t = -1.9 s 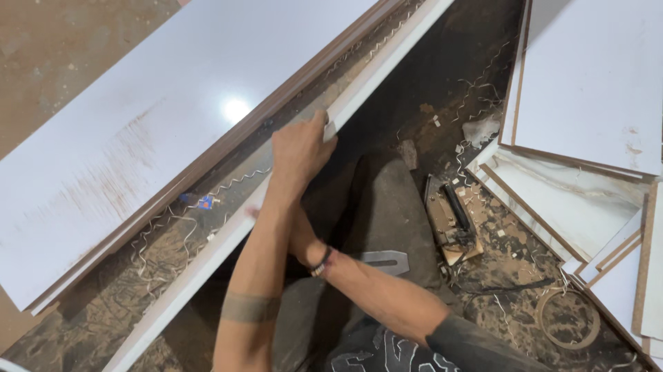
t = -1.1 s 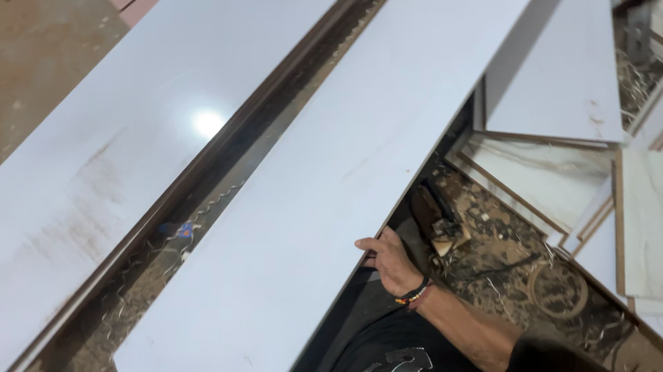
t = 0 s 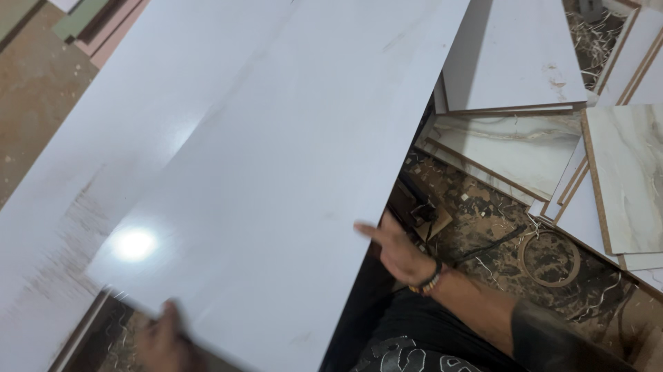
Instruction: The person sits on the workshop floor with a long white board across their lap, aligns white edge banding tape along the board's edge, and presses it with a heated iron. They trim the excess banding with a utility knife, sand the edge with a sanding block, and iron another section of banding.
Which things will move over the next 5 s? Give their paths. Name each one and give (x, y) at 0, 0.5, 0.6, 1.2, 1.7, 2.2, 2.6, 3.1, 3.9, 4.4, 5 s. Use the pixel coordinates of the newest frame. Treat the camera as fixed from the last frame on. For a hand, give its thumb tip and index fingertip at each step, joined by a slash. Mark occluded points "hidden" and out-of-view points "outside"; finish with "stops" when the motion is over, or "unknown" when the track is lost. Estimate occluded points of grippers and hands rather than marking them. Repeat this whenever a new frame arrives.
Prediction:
white laminated board with banded edge: (295, 170) (405, 123) (425, 129) (497, 99) (498, 58) (444, 101) stops
long white board with brown scuff marks: (114, 129) (114, 129) (114, 129) (114, 129) (114, 129) (114, 129) (114, 129) (22, 217) (58, 219) (106, 261) (161, 344)
left hand: (166, 298)/(165, 289) (363, 229)/(352, 220) (392, 236)/(378, 223) (387, 241)/(393, 242) (330, 235)/(333, 233) (239, 257)/(230, 247) (156, 236)/(126, 218) (175, 238)/(143, 219) (151, 256)/(135, 229) (191, 288)/(177, 261) (165, 334)/(166, 323)
right hand: (357, 227)/(358, 199) (456, 255)/(442, 244) (461, 253)/(448, 243) (523, 209)/(513, 215) (530, 117)/(531, 121) (347, 153)/(343, 145) (324, 177)/(320, 174) (265, 182)/(260, 175) (193, 175)/(162, 168) (251, 195)/(222, 190) (267, 188)/(244, 191)

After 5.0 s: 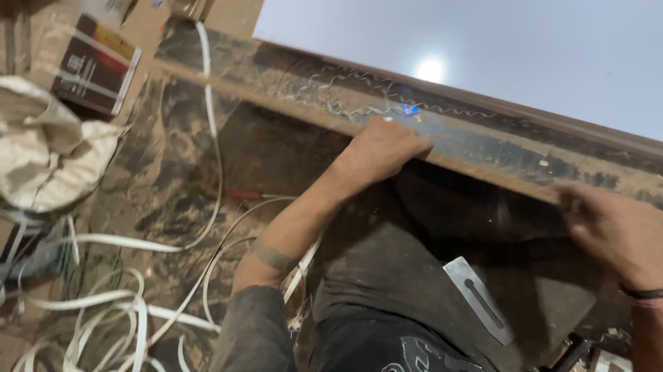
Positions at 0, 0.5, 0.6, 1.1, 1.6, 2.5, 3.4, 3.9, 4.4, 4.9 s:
long white board with brown scuff marks: (414, 155) (397, 123) (397, 119) (397, 120) (390, 133) (416, 117) (530, 167) (532, 189) (577, 194) (479, 165)
white edge banding tape: (218, 165) (218, 165) (208, 176) (241, 200) (329, 191) (502, 211) outside outside outside (600, 182)
left hand: (405, 147)/(417, 146) (246, 175)/(236, 167) (233, 188)/(213, 177) (256, 216)/(252, 219) (328, 212)/(328, 196) (514, 232)/(531, 212) (458, 125)/(453, 120) (426, 138)/(428, 120) (397, 124)/(402, 103) outside
right hand: (575, 212)/(561, 185) (517, 164)/(541, 153) (517, 163)/(542, 156) (518, 160)/(559, 170) (468, 152)/(488, 145) (456, 145)/(463, 122) outside outside outside outside

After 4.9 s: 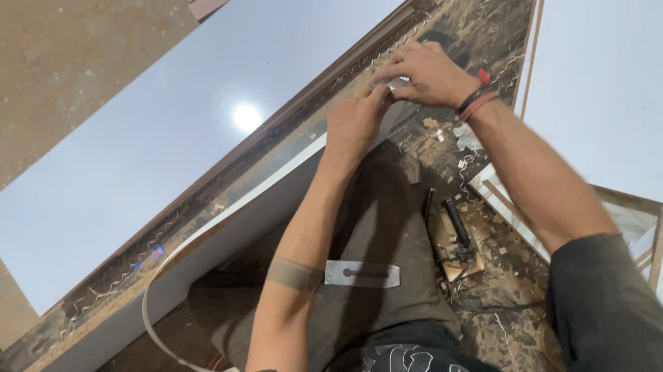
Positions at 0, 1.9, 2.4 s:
long white board with brown scuff marks: (238, 227) (227, 243) (197, 261)
white edge banding tape: (264, 186) (264, 189) (231, 208)
old metal clothes iron: (452, 234) hidden (354, 110)
left hand: (385, 106)/(381, 90) (368, 112)/(365, 107) (315, 150)/(308, 147)

